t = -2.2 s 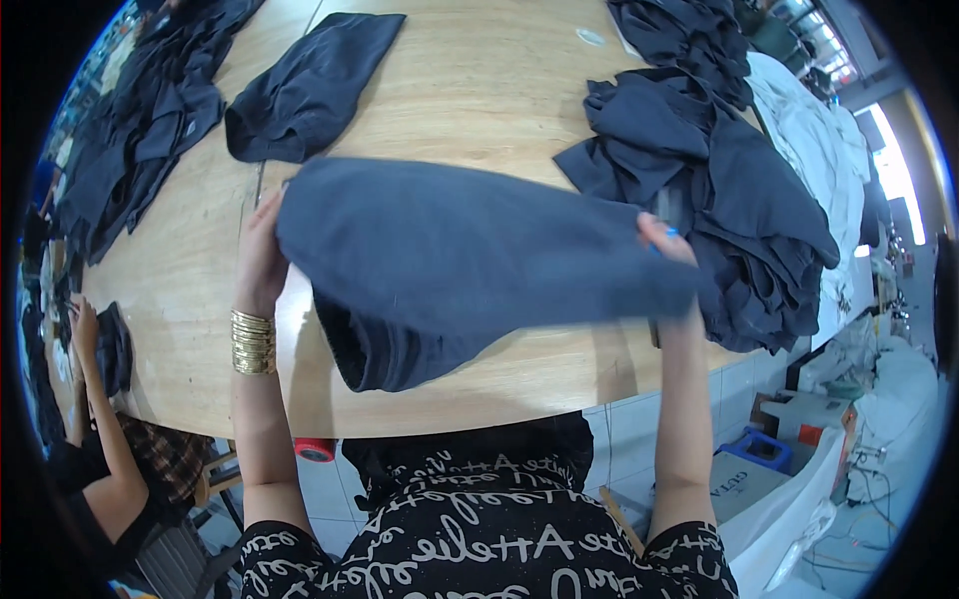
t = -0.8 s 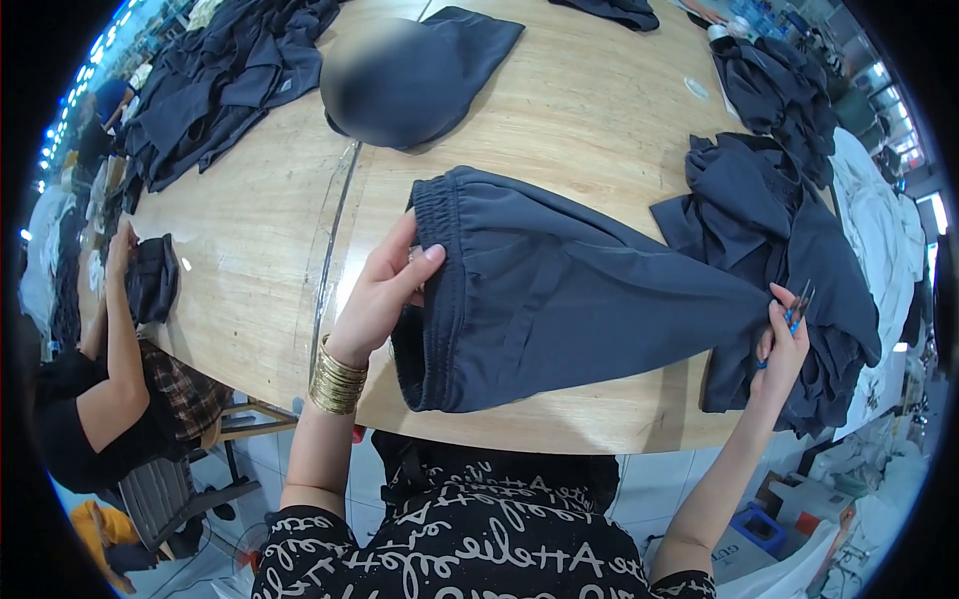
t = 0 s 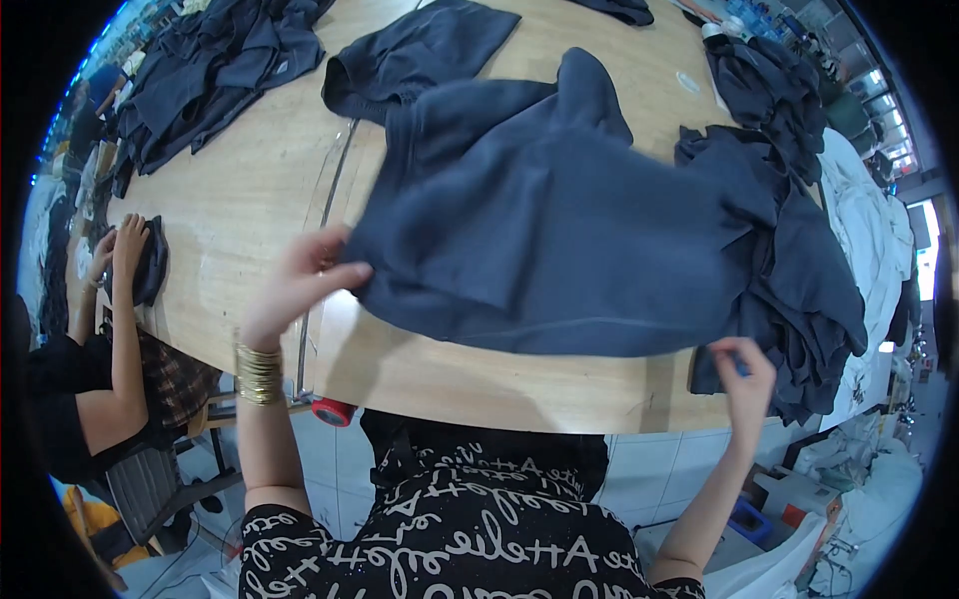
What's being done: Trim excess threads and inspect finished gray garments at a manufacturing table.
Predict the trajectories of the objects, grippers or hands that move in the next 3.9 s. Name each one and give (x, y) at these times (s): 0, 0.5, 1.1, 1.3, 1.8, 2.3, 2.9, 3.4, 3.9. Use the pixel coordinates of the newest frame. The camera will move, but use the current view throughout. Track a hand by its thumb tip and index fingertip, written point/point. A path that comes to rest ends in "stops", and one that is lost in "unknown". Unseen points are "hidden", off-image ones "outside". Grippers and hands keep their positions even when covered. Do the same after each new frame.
gray shorts: (547, 225) (502, 237) (505, 290) (499, 287) (505, 290) (506, 309) (510, 253) (498, 231) (513, 235)
blue-handled thread snips: (743, 322) (712, 337) (667, 379) (671, 218) (642, 173) (710, 309) (759, 195) (688, 317) (573, 337)
left hand: (364, 271)/(369, 246) (365, 241)/(370, 229) (379, 293)/(373, 285) (378, 252)/(374, 271) (401, 270)/(399, 258) (360, 290)/(368, 260) (295, 145)/(332, 136) (388, 285)/(378, 237) (515, 351)/(517, 329)
right hand: (725, 354)/(724, 346) (695, 328)/(694, 319) (643, 358)/(646, 346) (643, 210)/(644, 207) (615, 182)/(622, 182) (676, 326)/(679, 317) (736, 182)/(740, 183) (672, 320)/(677, 307) (539, 331)/(551, 297)

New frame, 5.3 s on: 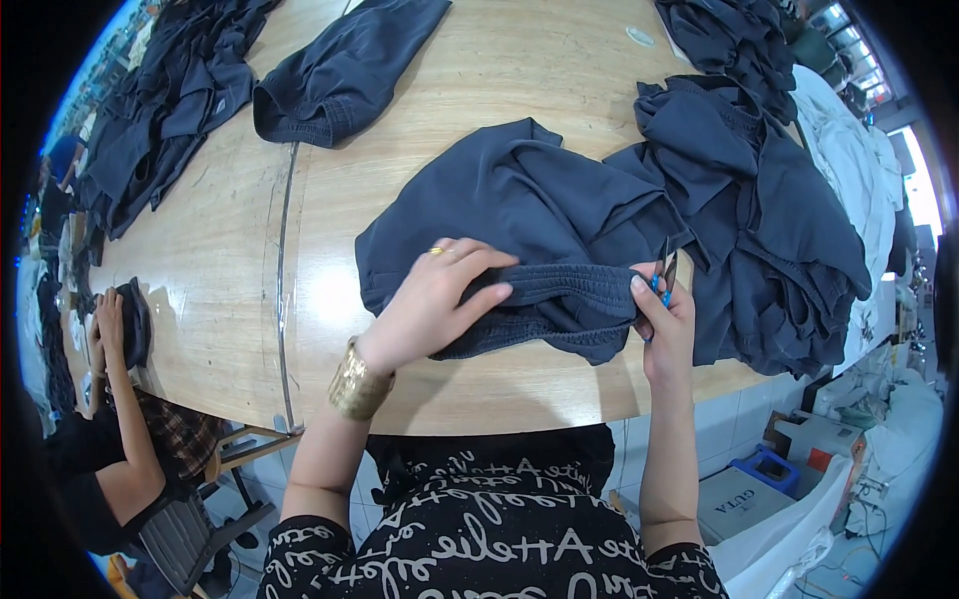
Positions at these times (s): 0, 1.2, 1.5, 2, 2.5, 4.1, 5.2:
gray shorts: (517, 240) (537, 241) (540, 235) (550, 246) (553, 250) (562, 260) (553, 263)
blue-handled thread snips: (664, 280) (569, 351) (576, 351) (622, 344) (738, 316) (594, 357) (678, 295)
left hand: (499, 276)/(495, 264) (534, 288)/(533, 291) (533, 295)/(548, 260) (537, 307)/(542, 238) (538, 319)/(542, 242) (539, 329)/(550, 244) (470, 324)/(492, 282)
right hand: (635, 277)/(629, 274) (558, 354)/(543, 372) (565, 349)/(548, 371) (564, 336)/(577, 309) (702, 286)/(715, 276) (578, 366)/(595, 339) (642, 293)/(641, 299)

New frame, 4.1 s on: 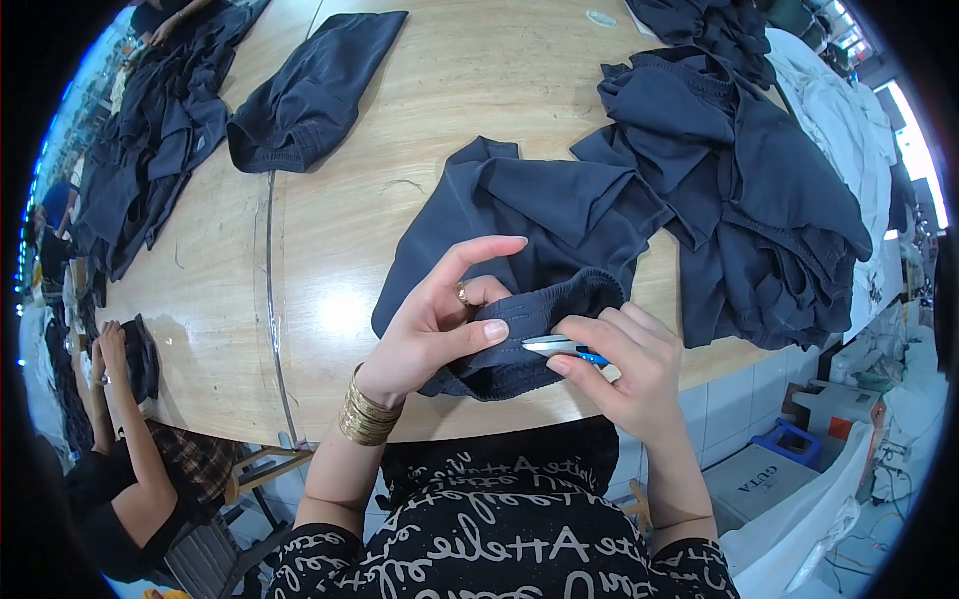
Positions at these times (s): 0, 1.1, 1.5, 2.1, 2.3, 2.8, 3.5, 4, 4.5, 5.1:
gray shorts: (524, 255) (517, 258) (513, 257) (505, 259) (503, 267) (501, 269) (477, 243) (467, 248) (474, 246) (470, 252)
blue-handled thread snips: (569, 350) (655, 277) (656, 284) (619, 300) (617, 334) (548, 341) (536, 331) (521, 292) (549, 281) (521, 238)
left hand: (507, 328)/(512, 240) (442, 329)/(459, 285) (422, 321)/(437, 269) (407, 314)/(425, 278) (468, 416)/(479, 414) (523, 414)/(546, 408) (442, 328)/(450, 310) (447, 343)/(450, 315) (455, 346)/(452, 317) (458, 347)/(463, 329)
right hand: (554, 362)/(569, 332) (616, 278)/(617, 286) (621, 284)/(614, 294) (597, 290)/(594, 278) (589, 329)/(591, 319) (540, 340)/(558, 335) (499, 339)/(505, 336) (480, 299)/(483, 292) (504, 296)/(508, 297) (492, 257)/(491, 231)

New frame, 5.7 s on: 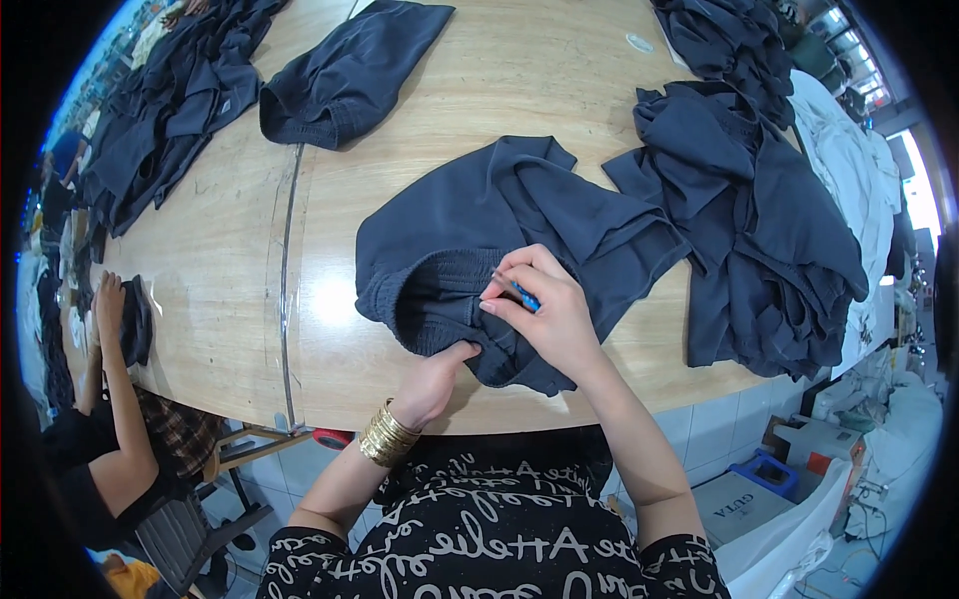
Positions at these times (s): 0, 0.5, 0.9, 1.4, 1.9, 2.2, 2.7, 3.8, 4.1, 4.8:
gray shorts: (502, 247) (503, 258) (506, 256) (487, 252) (491, 253) (491, 257) (644, 149) hidden hidden hidden
gray shorts: (349, 78) (349, 78) (349, 78) (349, 78) (349, 78) (349, 78) (349, 78) (365, 79) (382, 299) (454, 203)
blue-handled thread snips: (520, 294) (756, 340) (691, 333) (641, 175) (571, 242) (554, 259) (834, 107) (755, 257) (661, 291) (564, 316)
left hand: (471, 347)/(475, 322) (459, 350)/(457, 325) (452, 342)/(445, 319) (444, 334)/(446, 303) (444, 326)/(445, 292) (445, 329)/(444, 292) (455, 334)/(461, 302) outside (266, 5)/outside (461, 330)/(464, 304)
right hand: (492, 303)/(499, 288) (724, 345)/(722, 351) (661, 328)/(667, 316) (613, 192)/(619, 183) (558, 246)/(570, 239) (556, 259)/(564, 251) unknown

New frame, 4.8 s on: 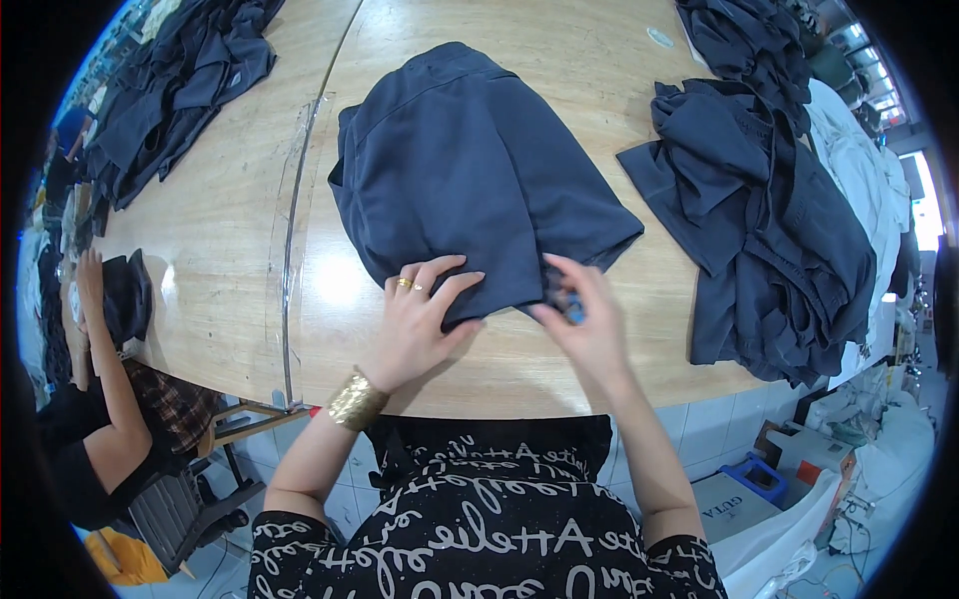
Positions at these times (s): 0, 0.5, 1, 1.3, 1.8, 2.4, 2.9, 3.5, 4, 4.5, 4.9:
gray shorts: (468, 183) (470, 175) (471, 174) (460, 170) (460, 174) (458, 191) (457, 197) (466, 204) stops
blue-handled thread snips: (571, 304) (580, 237) (599, 226) (588, 223) (572, 251) (599, 267) (604, 272) (593, 282) (545, 349) (564, 342) (542, 339)
left hand: (467, 311)/(471, 285) (435, 264)/(442, 264) (361, 234)/(378, 219) (469, 283)/(471, 267) (459, 323)/(469, 320) (388, 285)/(439, 307) (437, 327)/(432, 272) (418, 275)/(453, 280) (422, 269)/(452, 276) (422, 270)/(454, 272) (425, 269)/(459, 265)
right hand: (552, 298)/(559, 272) (544, 225)/(550, 250) (562, 207)/(575, 240) (542, 213)/(543, 234) (532, 267)/(528, 231) (555, 278)/(553, 240) (559, 281)/(556, 252) (562, 274)/(558, 259) (494, 327)/(496, 305) (517, 329)/(527, 315) (499, 326)/(520, 290)

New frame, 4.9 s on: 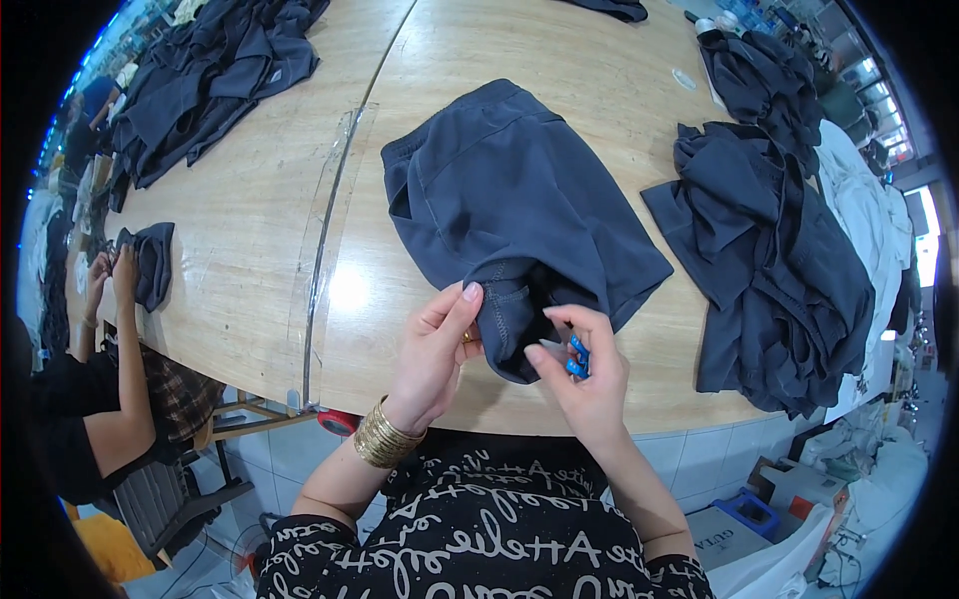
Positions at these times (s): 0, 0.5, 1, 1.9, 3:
blue-handled thread snips: (571, 356) (564, 323) (571, 358) (561, 342) (642, 284)
left hand: (468, 284)/(497, 283) (511, 342)/(490, 300) (512, 330)/(484, 264) (514, 332)/(484, 261) (562, 311)/(560, 301)
right hand: (532, 342)/(553, 310) (517, 319)/(519, 316) (541, 365)/(561, 345) (541, 343)/(562, 331) (626, 282)/(645, 282)

